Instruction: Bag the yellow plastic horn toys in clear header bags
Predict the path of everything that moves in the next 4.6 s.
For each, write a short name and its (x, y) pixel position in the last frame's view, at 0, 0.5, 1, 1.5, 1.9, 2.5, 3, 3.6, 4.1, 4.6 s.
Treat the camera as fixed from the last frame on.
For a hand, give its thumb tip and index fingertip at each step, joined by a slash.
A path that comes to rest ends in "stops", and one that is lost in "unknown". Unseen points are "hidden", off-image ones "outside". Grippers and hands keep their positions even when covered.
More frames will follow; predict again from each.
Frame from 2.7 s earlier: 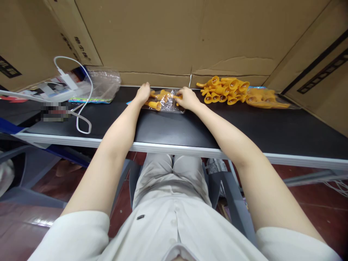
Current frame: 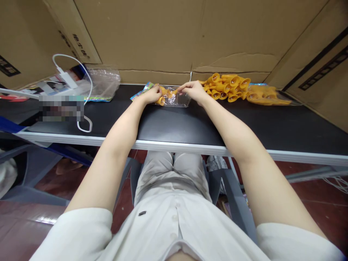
yellow plastic horn toy: hidden hidden hidden (198, 91) (198, 91) (197, 93) (192, 93) (189, 93) (188, 84) (183, 96)
left hand: (161, 95)/(162, 94) (156, 93)/(157, 93) (156, 94)/(157, 93) (156, 94)/(156, 93) (156, 94)/(157, 93) (156, 93)/(157, 93) (155, 92)/(156, 92) (155, 92)/(155, 91) (156, 92)/(157, 92) (154, 90)/(157, 90)
right hand: (179, 92)/(176, 90) (200, 94)/(204, 95) (216, 82)/(216, 82) (216, 84)/(215, 86) (212, 82)/(211, 85) (200, 94)/(195, 91) (197, 95)/(191, 90) (192, 90)/(187, 92) (189, 89)/(185, 79) (185, 100)/(184, 94)

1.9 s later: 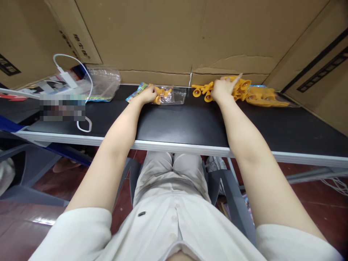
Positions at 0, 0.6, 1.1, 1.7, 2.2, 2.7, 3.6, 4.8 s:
clear plastic header bag: (162, 96) (162, 95) (162, 96) (162, 95) (163, 95) (163, 96) (168, 97) (169, 99)
yellow plastic horn toy: (197, 92) (197, 94) (192, 94) (189, 93) (188, 85) (183, 97) (177, 96) (175, 98)
left hand: (156, 94)/(157, 94) (157, 94)/(157, 93) (155, 93)/(156, 93) (155, 92)/(155, 92) (156, 93)/(157, 93) (154, 91)/(157, 90) (161, 88)/(163, 91) (169, 96)/(171, 94)
right hand: (212, 83)/(211, 86) (200, 95)/(195, 92) (197, 96)/(191, 91) (192, 91)/(187, 93) (189, 90)/(186, 80) (185, 101)/(184, 94) (178, 99)/(180, 97) (177, 109)/(180, 106)

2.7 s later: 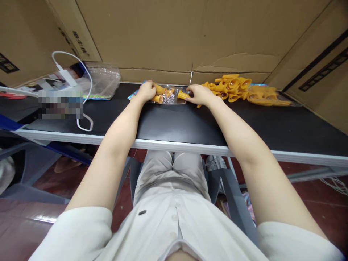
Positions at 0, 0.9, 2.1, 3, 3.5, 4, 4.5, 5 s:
yellow plastic horn toy: (184, 96) (178, 94) (176, 96) (175, 98) (171, 99) stops
left hand: (154, 89)/(158, 89) (162, 86)/(163, 89) (170, 94)/(171, 93) (149, 83)/(150, 79) (155, 84)/(156, 85) (154, 89)/(154, 88) stops
right hand: (186, 99)/(185, 93) (178, 98)/(180, 96) (177, 108)/(180, 105) (177, 76)/(179, 92) (176, 96)/(179, 101) (195, 84)/(195, 85) (204, 81)/(207, 85) (215, 84)/(212, 80)

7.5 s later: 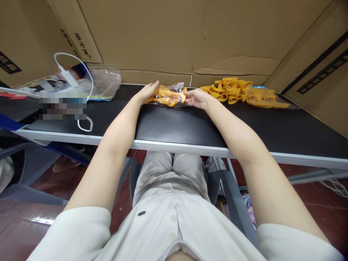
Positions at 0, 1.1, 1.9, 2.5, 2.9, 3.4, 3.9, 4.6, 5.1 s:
left hand: (163, 78)/(163, 84) (159, 85)/(158, 79) (158, 88)/(157, 87) (159, 84)/(161, 88) (164, 83)/(167, 90) (165, 87)/(167, 91) (155, 89)/(156, 86) (160, 90)/(160, 85) (160, 90)/(158, 87)
right hand: (183, 94)/(182, 93) (176, 90)/(177, 96) (185, 87)/(187, 83) (179, 100)/(180, 96) (183, 99)/(185, 95) (182, 101)/(183, 94) (178, 83)/(182, 93) (186, 88)/(185, 86) (182, 94)/(182, 92)

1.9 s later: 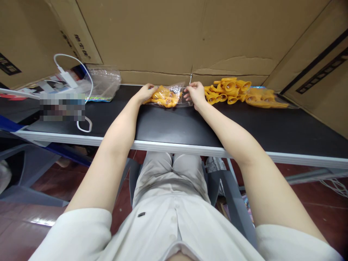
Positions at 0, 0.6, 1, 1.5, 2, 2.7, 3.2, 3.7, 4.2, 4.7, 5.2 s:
clear plastic header bag: (167, 96) (166, 96) (168, 98) (168, 98) (170, 96) (167, 97) (168, 102) (174, 103) (174, 107) stops
left hand: (157, 89)/(157, 88) (159, 85)/(161, 88) (164, 84)/(167, 91) (165, 88)/(167, 91) (155, 90)/(155, 87) (160, 91)/(160, 86) (160, 91)/(157, 88) (160, 94)/(158, 89) (161, 92)/(160, 92) unknown
right hand: (185, 88)/(186, 83) (178, 100)/(180, 97) (182, 100)/(184, 96) (182, 102)/(183, 95) (178, 84)/(182, 94) (185, 88)/(185, 86) (181, 94)/(182, 92) (184, 95)/(186, 90) (187, 91)/(187, 95) (189, 95)/(189, 94) (189, 93)/(189, 92)

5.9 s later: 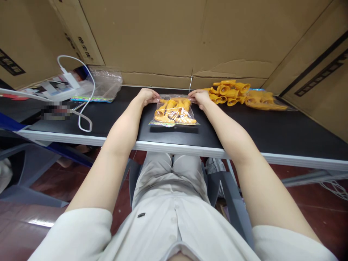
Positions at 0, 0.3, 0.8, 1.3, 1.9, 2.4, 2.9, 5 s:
clear plastic header bag: (174, 111) (175, 110) (175, 110) (175, 109) (168, 111) (169, 112) (169, 114) (275, 94)
left hand: (157, 99)/(158, 95) (154, 93)/(154, 90) (161, 97)/(159, 92) (160, 98)/(159, 91) (165, 93)/(163, 83) (168, 88)/(166, 81) (174, 83)/(168, 81) (151, 90)/(150, 83)
right hand: (192, 98)/(190, 95) (193, 99)/(191, 96) (193, 99)/(190, 97) (192, 97)/(191, 98) (183, 100)/(187, 99) (180, 99)/(181, 99) (182, 99)/(180, 101) (251, 84)/(244, 84)

